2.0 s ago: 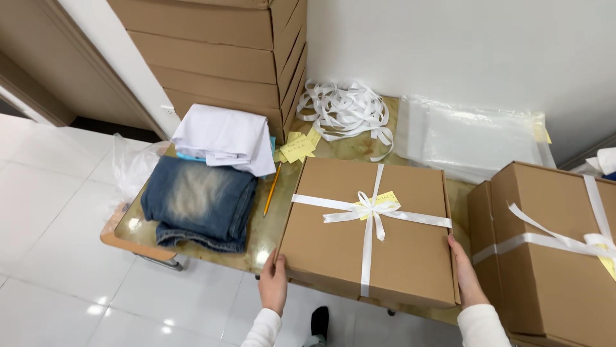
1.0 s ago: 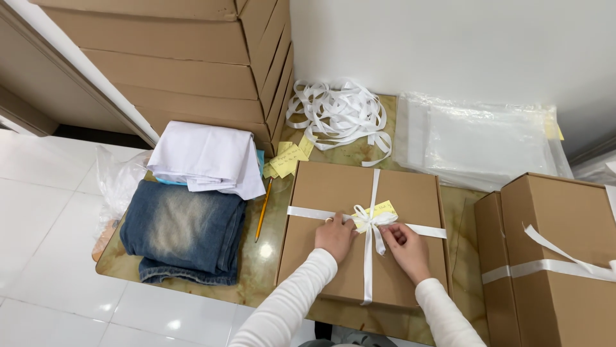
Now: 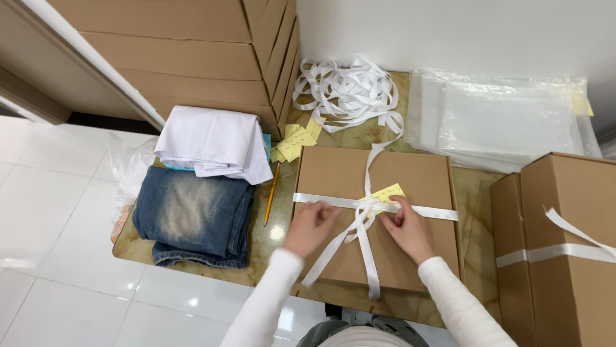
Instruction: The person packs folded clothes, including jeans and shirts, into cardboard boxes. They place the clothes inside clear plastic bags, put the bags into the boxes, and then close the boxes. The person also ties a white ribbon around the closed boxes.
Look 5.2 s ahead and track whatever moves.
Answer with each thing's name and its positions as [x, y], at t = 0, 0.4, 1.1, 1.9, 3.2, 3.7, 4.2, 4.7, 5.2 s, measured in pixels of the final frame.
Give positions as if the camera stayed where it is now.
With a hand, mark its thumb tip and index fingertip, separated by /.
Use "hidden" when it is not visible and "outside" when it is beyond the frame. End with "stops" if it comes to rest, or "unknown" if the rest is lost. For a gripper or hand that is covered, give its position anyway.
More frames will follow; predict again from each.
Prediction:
white ribbon: [366, 207] [366, 212] [336, 203] [366, 210] [357, 199] [353, 195] [369, 153] [398, 141] [478, 110]
yellow paper note: [383, 199] [383, 199] [383, 199] [375, 204] [293, 138] stops
left hand: [339, 215]/[332, 212] [367, 216]/[357, 208] [217, 260]/[195, 245] [361, 206]/[354, 200] [301, 147]/[298, 144] [343, 207]/[337, 192] [365, 176]/[373, 169] [392, 171]/[415, 183] [381, 166]/[381, 189]
right hand: [383, 217]/[392, 200] [382, 219]/[389, 218] [380, 219]/[389, 219] [380, 204]/[394, 191] [373, 185]/[376, 184] [368, 196]/[377, 193] [395, 126]/[394, 132] [437, 53]/[424, 70] outside

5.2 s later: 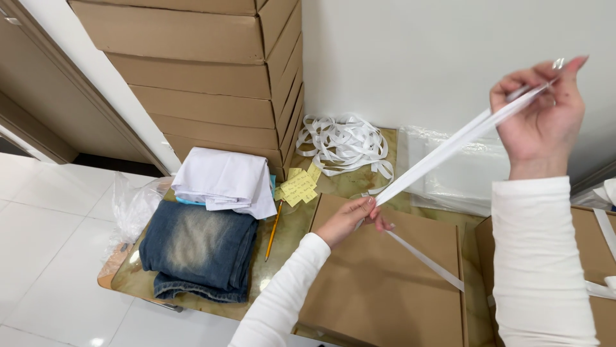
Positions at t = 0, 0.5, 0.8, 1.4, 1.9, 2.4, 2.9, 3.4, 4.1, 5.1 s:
brown cardboard box: [385, 275] [385, 275] [385, 275] [385, 275] [385, 275] [385, 275] [385, 275] [385, 275] [404, 265] [377, 253]
white ribbon: [443, 154] [392, 185] [370, 142] [471, 108] [378, 173] [351, 128] [340, 128] [343, 140] stops
left hand: [370, 198]/[370, 219] [413, 90]/[426, 110] [322, 98]/[332, 117] [339, 194]/[343, 201] [395, 136]/[405, 144] [312, 129]/[318, 127] [313, 140]/[314, 144] [323, 155]/[306, 148] [326, 247]/[326, 242] [295, 263]/[299, 259]
right hand: [580, 61]/[558, 80] [391, 221]/[354, 207] [403, 176]/[398, 191] [494, 78]/[482, 92] [346, 204]/[349, 174] [370, 127]/[372, 130] [356, 122]/[359, 107] [391, 132]/[387, 132] [455, 251]/[450, 248] [463, 278]/[448, 290]

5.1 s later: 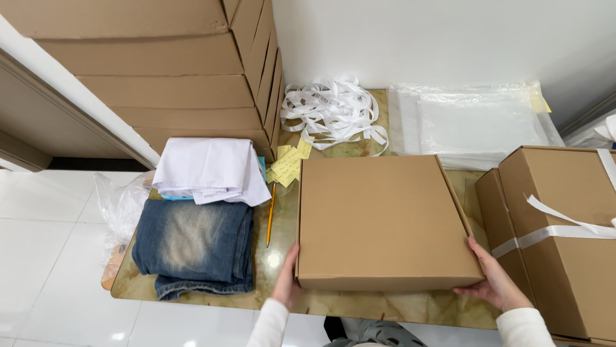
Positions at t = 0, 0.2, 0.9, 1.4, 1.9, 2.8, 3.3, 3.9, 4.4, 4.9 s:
brown cardboard box: [380, 222] [382, 222] [385, 237] [379, 206] [377, 175] [370, 176] stops
clear plastic bag with beige garment: hidden hidden hidden [364, 231] [364, 231] [360, 225] [378, 214] [360, 258] [396, 220] [398, 207]
left hand: [296, 243]/[300, 238] [291, 256]/[298, 255] [282, 268]/[291, 303] [289, 121]/[285, 112] [304, 137]/[298, 116] [327, 244]/[302, 243] [330, 229]/[321, 233] [323, 243]/[334, 245] [332, 207]/[332, 190] [488, 306]/[471, 269]
right hand: [473, 236]/[457, 249] [473, 237]/[455, 257] [472, 240]/[463, 259] [439, 187]/[440, 182] [442, 188]/[442, 177] [398, 222]/[419, 197] [407, 191]/[406, 183] [376, 267]/[373, 257] [521, 284]/[521, 296] [502, 262]/[477, 268]

